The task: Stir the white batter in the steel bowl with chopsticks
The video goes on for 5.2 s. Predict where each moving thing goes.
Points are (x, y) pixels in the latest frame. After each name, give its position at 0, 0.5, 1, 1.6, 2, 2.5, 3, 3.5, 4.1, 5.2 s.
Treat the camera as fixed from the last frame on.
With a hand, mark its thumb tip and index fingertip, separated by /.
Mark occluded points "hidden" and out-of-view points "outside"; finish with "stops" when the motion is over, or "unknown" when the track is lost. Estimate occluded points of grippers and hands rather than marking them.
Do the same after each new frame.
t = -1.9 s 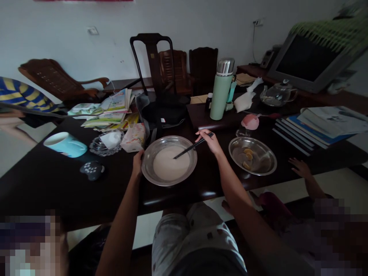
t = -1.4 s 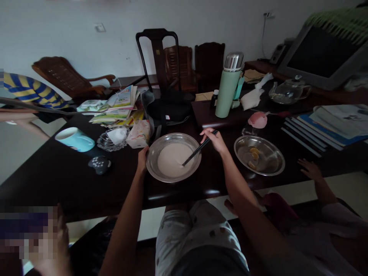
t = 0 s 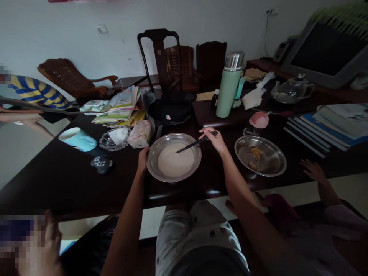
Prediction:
black chopsticks: (197, 143) (199, 148) (192, 150) (198, 147) (198, 148) (191, 150) (194, 145) (198, 147) (193, 146) (192, 145)

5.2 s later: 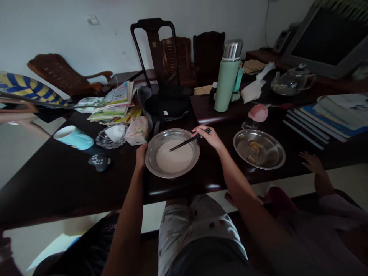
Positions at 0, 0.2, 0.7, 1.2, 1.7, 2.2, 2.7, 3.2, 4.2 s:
black chopsticks: (190, 140) (189, 145) (188, 141) (195, 143) (188, 145) (190, 140) (197, 143) (188, 144) (196, 144)
left hand: (147, 145)/(146, 151) (147, 145)/(146, 151) (147, 144)/(146, 151) (90, 203)/(92, 200) (149, 142)/(149, 141) (147, 144)/(147, 152) (149, 143)/(147, 151) stops

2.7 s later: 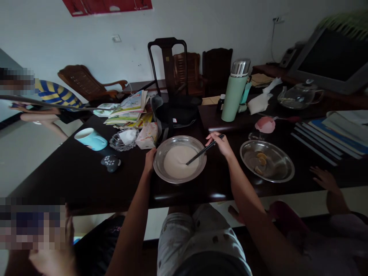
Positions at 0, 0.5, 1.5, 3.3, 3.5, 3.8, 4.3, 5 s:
black chopsticks: (205, 150) (196, 151) (203, 151) (204, 149) (197, 149) (199, 151) (200, 147) (197, 147)
left hand: (158, 148)/(156, 155) (159, 147)/(156, 155) (158, 147)/(155, 156) (155, 147)/(162, 149) (159, 146)/(161, 150) (156, 149)/(155, 156) stops

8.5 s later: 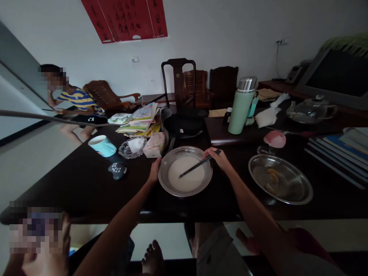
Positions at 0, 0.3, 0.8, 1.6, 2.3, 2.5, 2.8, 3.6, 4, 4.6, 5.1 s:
black chopsticks: (199, 164) (205, 165) (203, 158) (211, 162) (203, 160) (210, 164) (210, 160) (208, 164) (203, 165) (209, 163) (203, 164)
left hand: (166, 160)/(165, 163) (165, 159)/(164, 161) (166, 162)/(165, 162) (159, 158)/(168, 165) (157, 158)/(159, 169) (155, 157)/(156, 169) (160, 157)/(161, 168) (161, 157)/(160, 168) (161, 158)/(160, 168) (162, 157)/(161, 168) (164, 161)/(159, 169)
right hand: (209, 149)/(206, 154) (213, 146)/(209, 152) (213, 145)/(208, 149) (219, 141)/(214, 148) (213, 150)/(209, 157) (219, 147)/(214, 156) (219, 148)/(214, 155) (219, 148)/(213, 155) (215, 150)/(210, 157) (218, 148)/(213, 156) (212, 151)/(208, 159)

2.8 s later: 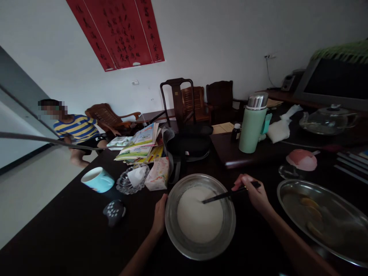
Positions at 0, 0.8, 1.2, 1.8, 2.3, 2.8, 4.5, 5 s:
black chopsticks: (230, 193) (230, 200) (224, 202) (231, 198) (223, 202) (224, 192) (223, 198) (228, 193)
steel bowl of white batter: (200, 216) (200, 216) (200, 216) (201, 217) (200, 217) (197, 211) (194, 207) (194, 207)
left hand: (168, 193)/(169, 206) (168, 193)/(167, 206) (168, 193)/(168, 206) (169, 193)/(169, 205) (172, 197)/(166, 207) (169, 195)/(164, 205) (159, 188)/(164, 194) (161, 188)/(167, 191)
right hand: (240, 177)/(234, 186) (239, 177)/(233, 186) (235, 181)/(230, 190) (239, 178)/(233, 187) (233, 183)/(228, 193) (233, 183)/(228, 192) (231, 182)/(228, 192) (235, 178)/(231, 190)

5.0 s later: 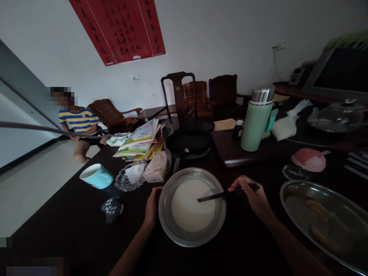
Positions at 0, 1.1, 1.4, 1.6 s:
black chopsticks: (227, 194) (222, 203) (229, 200) (220, 194)
left hand: (159, 186)/(166, 189) (163, 191)/(165, 199) stops

